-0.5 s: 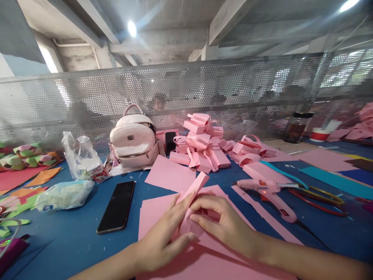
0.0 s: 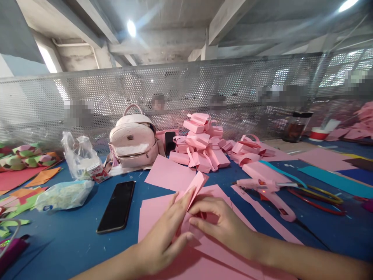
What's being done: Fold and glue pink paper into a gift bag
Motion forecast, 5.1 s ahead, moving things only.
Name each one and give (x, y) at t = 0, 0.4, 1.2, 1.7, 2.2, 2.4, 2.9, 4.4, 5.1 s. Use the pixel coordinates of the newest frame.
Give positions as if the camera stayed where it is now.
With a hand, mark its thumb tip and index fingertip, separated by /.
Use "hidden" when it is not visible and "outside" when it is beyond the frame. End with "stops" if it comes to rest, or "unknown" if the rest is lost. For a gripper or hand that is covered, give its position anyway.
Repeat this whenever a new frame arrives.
folded pink paper bag piece: (192, 206) (192, 206) (190, 210) (188, 212) (188, 212) (188, 212) (199, 214) (197, 212) (199, 211)
left hand: (193, 237)/(192, 196) (193, 236)/(195, 196) (190, 209)/(182, 216) (189, 205)/(182, 219) (189, 206)/(182, 219) (189, 206)/(182, 218) (189, 213)/(194, 191) (175, 193)/(185, 188) (182, 200)/(182, 198)
right hand: (187, 218)/(186, 224) (187, 220)/(187, 227) (187, 221)/(185, 228) (184, 227)/(184, 235) (184, 227)/(183, 235) (184, 227)/(183, 235) (193, 199)/(189, 198) (194, 195)/(191, 196) (194, 191)/(190, 193)

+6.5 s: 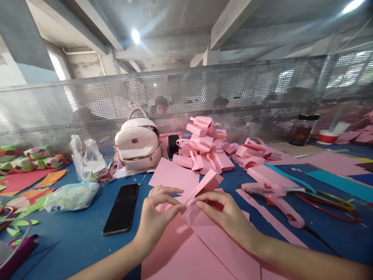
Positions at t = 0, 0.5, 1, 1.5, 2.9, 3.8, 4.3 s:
folded pink paper bag piece: (201, 215) (201, 214) (201, 213) (202, 213) (201, 216) (210, 219) (208, 218)
left hand: (182, 202)/(184, 210) (183, 200)/(186, 203) (179, 199)/(180, 205) (179, 198)/(184, 201) (184, 205)/(181, 211) (175, 192)/(170, 204) (174, 193)/(175, 201)

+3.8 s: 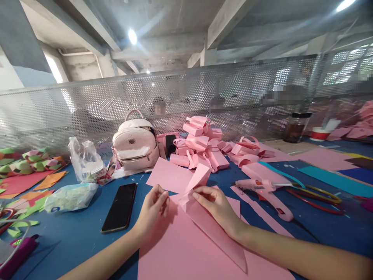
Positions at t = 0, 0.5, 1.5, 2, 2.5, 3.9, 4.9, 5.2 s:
folded pink paper bag piece: (203, 214) (201, 213) (205, 230) (205, 228) (211, 221) (201, 227) (190, 223) (178, 179)
left hand: (170, 189)/(165, 201) (169, 190)/(171, 199) (143, 248)/(154, 237) (182, 203)/(186, 205) (191, 208)/(195, 198) (182, 209)/(191, 199) (161, 187)/(187, 195) unknown
right hand: (193, 192)/(190, 196) (192, 193)/(190, 197) (181, 201)/(179, 199) (194, 199)/(176, 196) (181, 191)/(184, 193) (176, 202)/(174, 205) (173, 175)/(174, 179) (187, 156)/(182, 156)

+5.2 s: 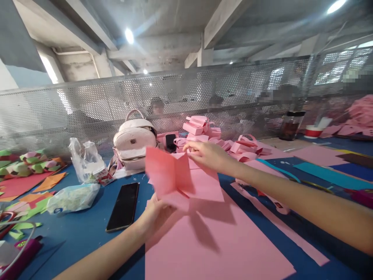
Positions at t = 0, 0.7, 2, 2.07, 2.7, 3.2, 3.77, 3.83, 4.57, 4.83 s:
folded pink paper bag piece: (182, 177) (182, 178) (185, 175) (185, 177) (174, 187) (167, 177) (160, 186) (161, 186) (168, 185) (167, 185)
right hand: (190, 154)/(185, 155) (193, 194)/(190, 198) (190, 164)/(184, 159) (189, 164)/(184, 160) (179, 168)/(178, 159) (181, 195)/(187, 183) (180, 180)/(181, 182) (181, 180)/(182, 182) (183, 178)/(185, 182) (187, 173)/(188, 175)

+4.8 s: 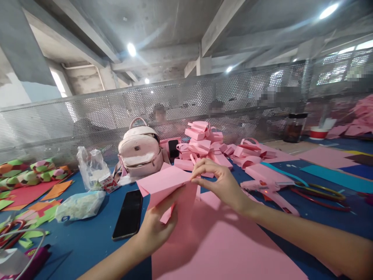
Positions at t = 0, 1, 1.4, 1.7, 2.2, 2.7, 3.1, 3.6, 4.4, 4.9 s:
folded pink paper bag piece: (171, 191) (151, 185) (179, 190) (182, 187) (184, 190) stops
pink hot glue gun: (268, 191) (268, 191) (266, 188) (257, 182) (217, 191) (217, 199) (219, 208) stops
left hand: (174, 207)/(184, 184) (155, 186)/(159, 183) (188, 217)/(194, 212) (176, 201)/(181, 204) (184, 206)/(185, 209) (184, 208)/(186, 212) stops
right hand: (189, 178)/(191, 180) (267, 184)/(269, 204) (276, 206)/(281, 195) (257, 188)/(251, 189) (223, 207)/(216, 206) (222, 216)/(213, 213) (223, 219)/(233, 227) (224, 221)/(233, 227) (224, 220)/(238, 228) (224, 219)/(239, 229)

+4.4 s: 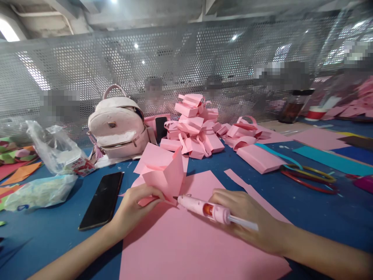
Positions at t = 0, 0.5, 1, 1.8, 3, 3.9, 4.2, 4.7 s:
pink hot glue gun: (206, 210) (206, 211) (205, 212) (205, 212) (207, 197) (228, 159) (238, 161) (248, 179)
left hand: (162, 196)/(164, 201) (162, 196)/(164, 201) (161, 196)/(164, 199) (159, 194)/(162, 198) (154, 191)/(157, 195) (152, 189)/(154, 192) (151, 189)/(153, 191) (154, 193)/(158, 198)
right hand: (210, 213)/(224, 219) (210, 213)/(226, 220) (209, 213)/(227, 220) (210, 215)/(226, 221) (211, 212)/(198, 202) (223, 163)/(232, 179) (228, 167)/(230, 168) unknown

